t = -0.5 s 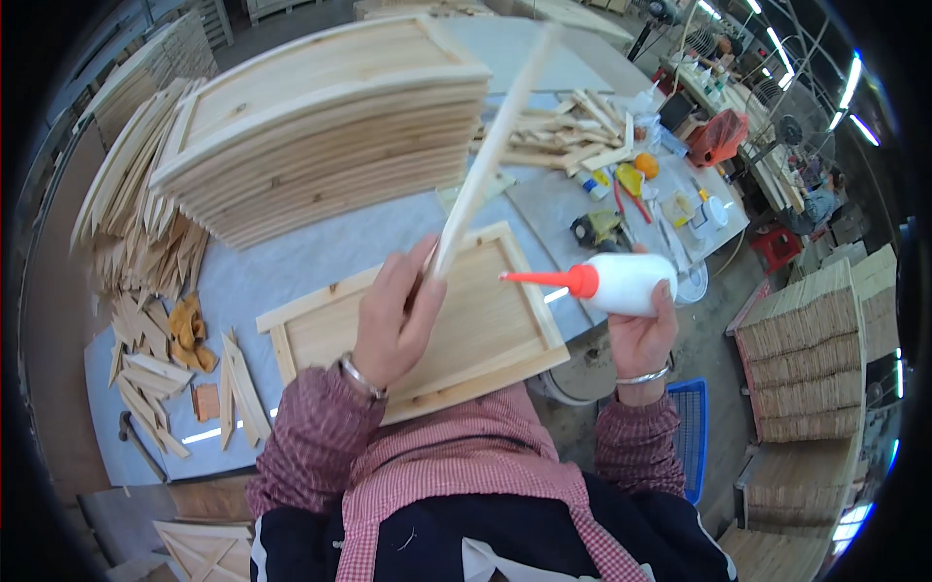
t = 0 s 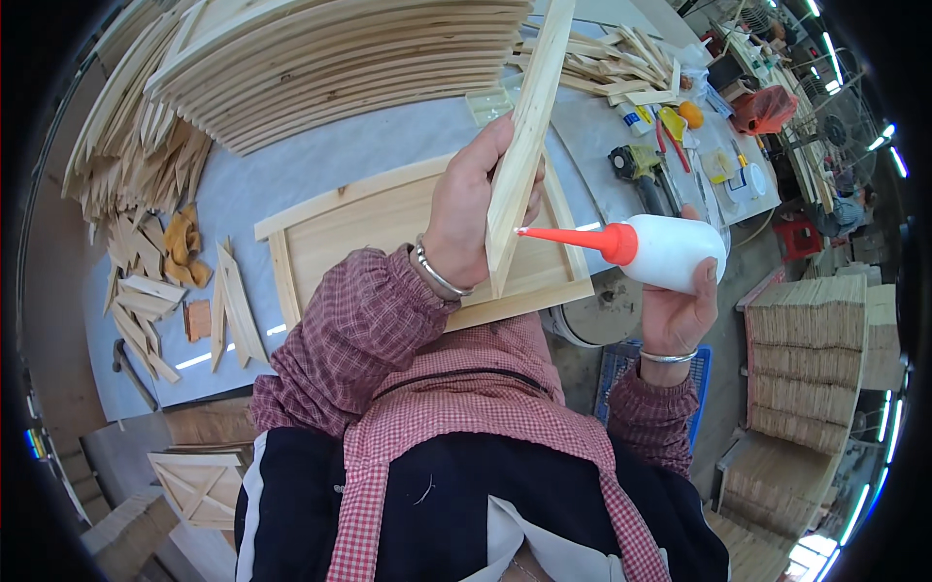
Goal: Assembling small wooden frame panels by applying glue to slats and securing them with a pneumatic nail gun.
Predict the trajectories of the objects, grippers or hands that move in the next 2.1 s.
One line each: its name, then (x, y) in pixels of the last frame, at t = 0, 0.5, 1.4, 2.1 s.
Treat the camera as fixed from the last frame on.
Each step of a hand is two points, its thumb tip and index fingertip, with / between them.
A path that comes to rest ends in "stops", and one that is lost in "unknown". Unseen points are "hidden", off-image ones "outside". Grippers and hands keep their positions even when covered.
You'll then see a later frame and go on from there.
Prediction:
long wooden slat with pointed ends: (533, 119) (522, 136) stops
white glue bottle with red nozzle: (663, 250) (658, 260) (686, 174) (706, 111)
left hand: (505, 128)/(539, 136) (506, 130)/(539, 138) (490, 156)/(535, 150) (449, 196)/(496, 199)
right hand: (716, 259)/(695, 215) (703, 267)/(691, 219) (726, 178)/(723, 156) (739, 111)/(740, 111)

